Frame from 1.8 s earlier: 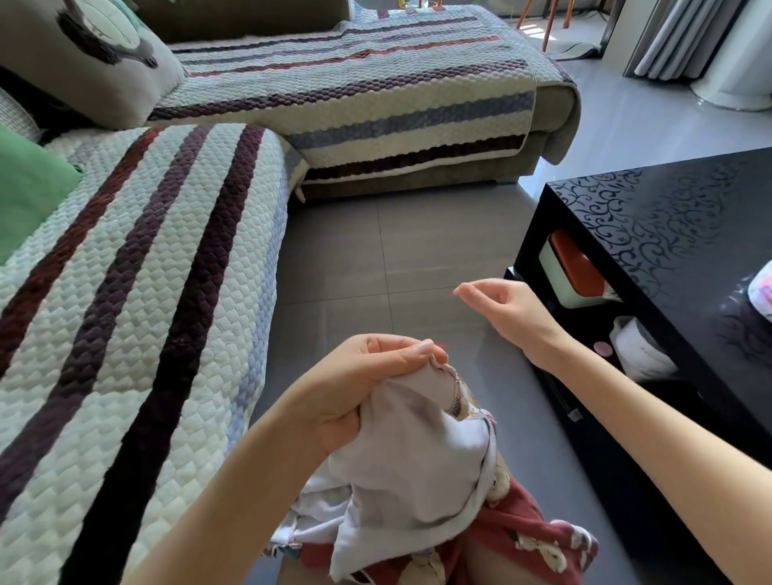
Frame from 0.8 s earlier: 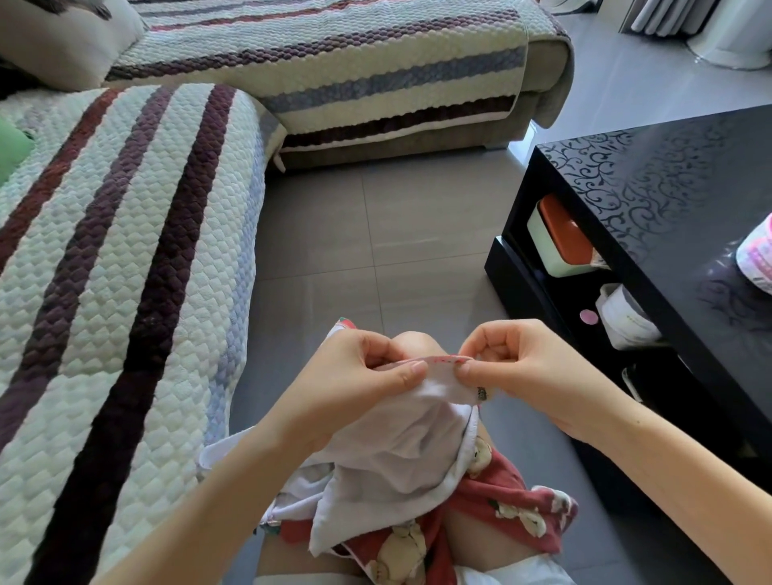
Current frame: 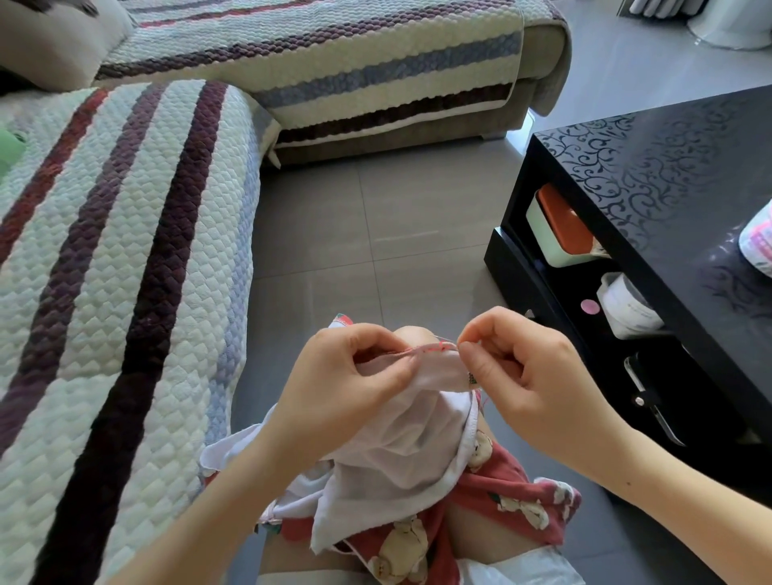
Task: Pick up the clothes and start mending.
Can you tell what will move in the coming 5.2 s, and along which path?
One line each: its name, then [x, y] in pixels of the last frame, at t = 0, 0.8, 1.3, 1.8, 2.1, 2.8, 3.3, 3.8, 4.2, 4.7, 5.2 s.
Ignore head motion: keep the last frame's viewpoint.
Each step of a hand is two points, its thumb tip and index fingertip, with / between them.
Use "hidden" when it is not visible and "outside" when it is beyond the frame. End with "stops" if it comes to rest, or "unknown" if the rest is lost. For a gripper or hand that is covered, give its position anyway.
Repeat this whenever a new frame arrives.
red bear-print garment with white lining: [398, 461] [398, 459] [397, 459] [398, 460] [398, 461] [398, 461] [399, 461] [400, 467] [403, 477] [404, 478] [398, 475]
sewing needle with red thread: [449, 343] [439, 349] [437, 354] [445, 353] [442, 350] [437, 347] [442, 337] [439, 298] [561, 208] [424, 367] [500, 240]
left hand: [423, 356]/[420, 359] [411, 352]/[424, 355] [428, 361]/[435, 364] [419, 350]/[436, 359] [421, 352]/[438, 362] [421, 343]/[431, 363] [444, 338]/[453, 353] [425, 350]/[430, 374] [414, 369]/[425, 375] [428, 365]/[436, 378] [411, 361]/[424, 373]
right hand: [461, 345]/[459, 358] [452, 353]/[453, 370] [444, 358]/[446, 372] [448, 354]/[446, 366] [445, 357]/[449, 361] [456, 343]/[462, 356] [445, 330]/[440, 324] [453, 272]/[444, 291] [571, 206]/[564, 212] [413, 352]/[412, 353] [507, 249]/[512, 253]

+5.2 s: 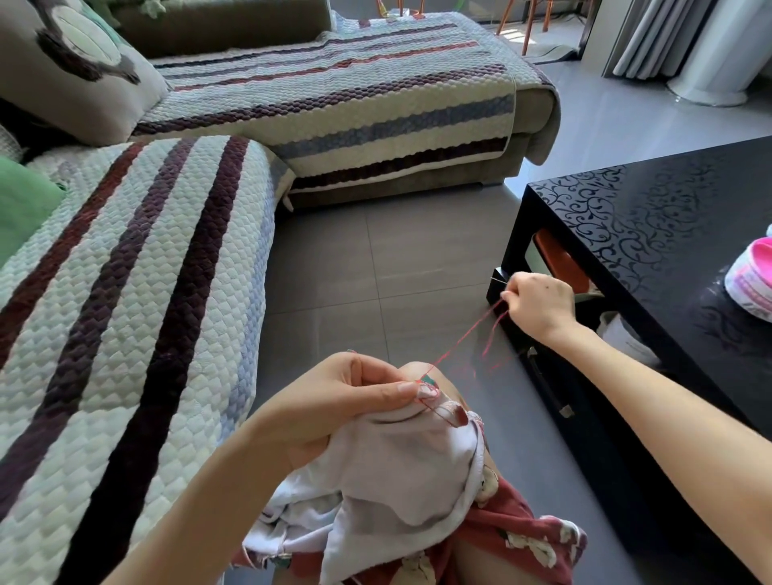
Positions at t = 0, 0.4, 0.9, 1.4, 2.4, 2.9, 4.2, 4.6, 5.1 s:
red bear-print garment with white lining: [408, 498] [407, 483] [410, 491] [410, 495] [406, 497] [406, 495] [404, 492] stops
sewing needle with red thread: [499, 281] [438, 371] [497, 272] [545, 356] [516, 320] [424, 367] hidden [467, 360] [425, 383]
left hand: [419, 391]/[431, 403] [401, 368]/[418, 381] [415, 382]/[425, 398] [423, 410]/[430, 417] [415, 389]/[425, 401] [413, 384]/[427, 397] [433, 392]/[438, 394] [413, 376]/[416, 383] [404, 377]/[412, 384]
right hand: [506, 289]/[511, 293] [429, 370]/[439, 373] [483, 287]/[494, 298] [535, 345]/[476, 334] [523, 332]/[525, 332] [416, 373]/[423, 377] [439, 401]/[436, 401] [440, 369]/[443, 373] [441, 392]/[440, 406]

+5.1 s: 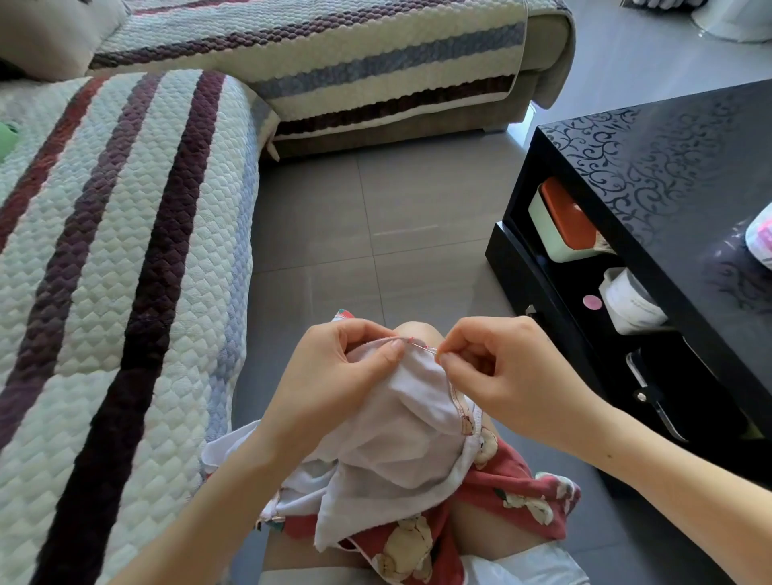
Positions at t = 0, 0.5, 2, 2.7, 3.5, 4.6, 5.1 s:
sewing needle with red thread: [425, 347] [426, 354] [434, 339] [427, 323] [511, 285] [519, 298] [431, 324]
left hand: [401, 341]/[411, 349] [417, 355]/[425, 360] [428, 338]/[441, 353] [432, 327]/[435, 344] [400, 359]/[419, 360] stops
right hand: [443, 357]/[441, 372] [442, 358]/[444, 374] [453, 349]/[456, 362] [434, 305]/[428, 325] [456, 256]/[452, 257] [520, 302]/[527, 305] [417, 319]/[430, 330]

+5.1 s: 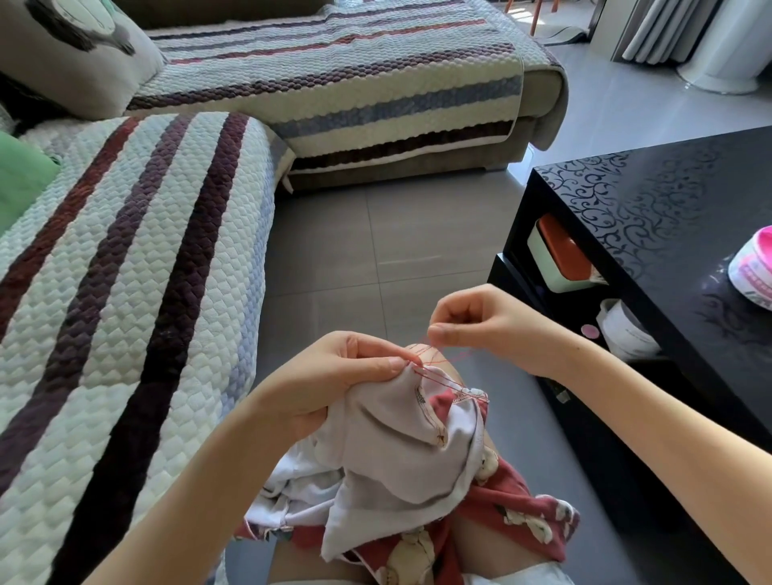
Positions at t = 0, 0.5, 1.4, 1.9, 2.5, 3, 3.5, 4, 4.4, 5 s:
sewing needle with red thread: [434, 341] [426, 355] [504, 320] hidden hidden [428, 383] [426, 379] [427, 381] [425, 382] [431, 372]
left hand: [408, 373]/[425, 370] [411, 372]/[425, 368] [405, 375]/[428, 375] [411, 367]/[429, 366] [413, 375]/[412, 389] [406, 369]/[415, 382] [407, 373]/[419, 384] [412, 373]/[420, 381] [425, 381]/[428, 389] [421, 373]/[427, 383]
right hand: [422, 336]/[434, 346] [417, 349]/[404, 349] [516, 324]/[523, 324] [442, 308]/[432, 308] [434, 387]/[445, 396] [445, 387]/[452, 401] [441, 384]/[443, 397] [439, 382]/[443, 397] [433, 385]/[440, 399] [433, 379]/[433, 389]

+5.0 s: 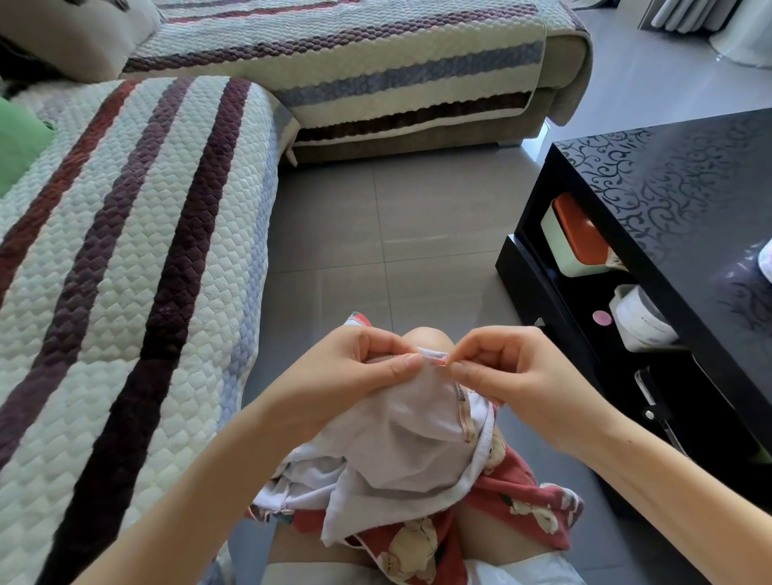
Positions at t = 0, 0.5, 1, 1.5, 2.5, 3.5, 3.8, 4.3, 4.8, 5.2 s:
sewing needle with red thread: [443, 361] [430, 354] [427, 342] [437, 328] hidden hidden [445, 336] [466, 336] [493, 335] [519, 335]
left hand: [432, 361]/[438, 373] [432, 356]/[438, 373] [433, 344]/[439, 359] [443, 329]/[444, 347] [428, 353]/[443, 363] [432, 353]/[450, 364] [438, 357]/[455, 364] [442, 363]/[457, 374] [434, 364]/[452, 379] [449, 375]/[462, 393]
right hand: [444, 368]/[444, 379] [430, 363]/[435, 370] [441, 333]/[439, 348] [456, 309]/[435, 325] [432, 308]/[424, 324] [439, 297]/[426, 321] [439, 332]/[455, 345] [467, 309]/[466, 316] [468, 388]/[486, 392] [454, 367]/[487, 382]

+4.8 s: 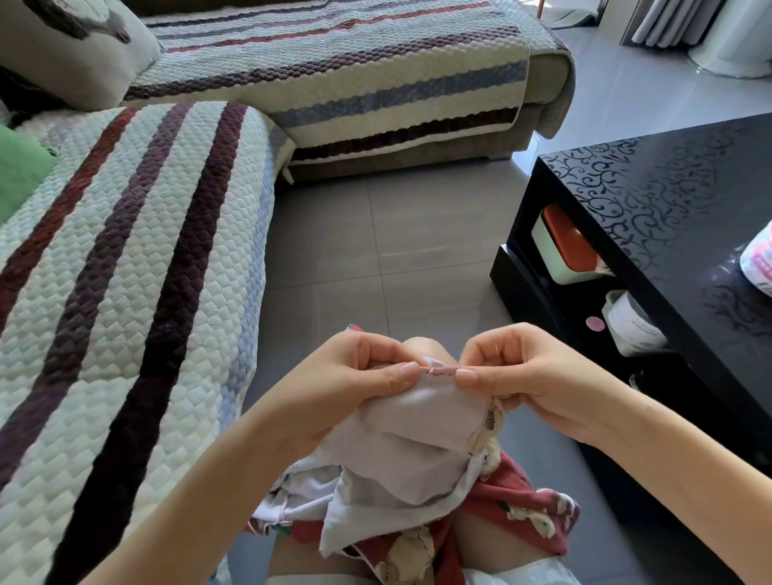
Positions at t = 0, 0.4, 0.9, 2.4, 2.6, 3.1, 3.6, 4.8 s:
sewing needle with red thread: [476, 342] [499, 340] [491, 340] hidden [443, 381] [442, 382] [439, 389] [436, 365]
left hand: [421, 371]/[439, 385] [435, 381]/[447, 397] [460, 414]/[461, 403] [429, 381]/[428, 392] [425, 382]/[424, 397] [430, 379]/[429, 391] [436, 390]/[438, 399] [432, 373]/[441, 388]
right hand: [453, 393]/[471, 396] [438, 373]/[471, 386] [447, 377]/[463, 387] [460, 368]/[461, 382] [463, 389]/[465, 403] [461, 385]/[459, 401] [465, 385]/[469, 408] [461, 379]/[449, 391]

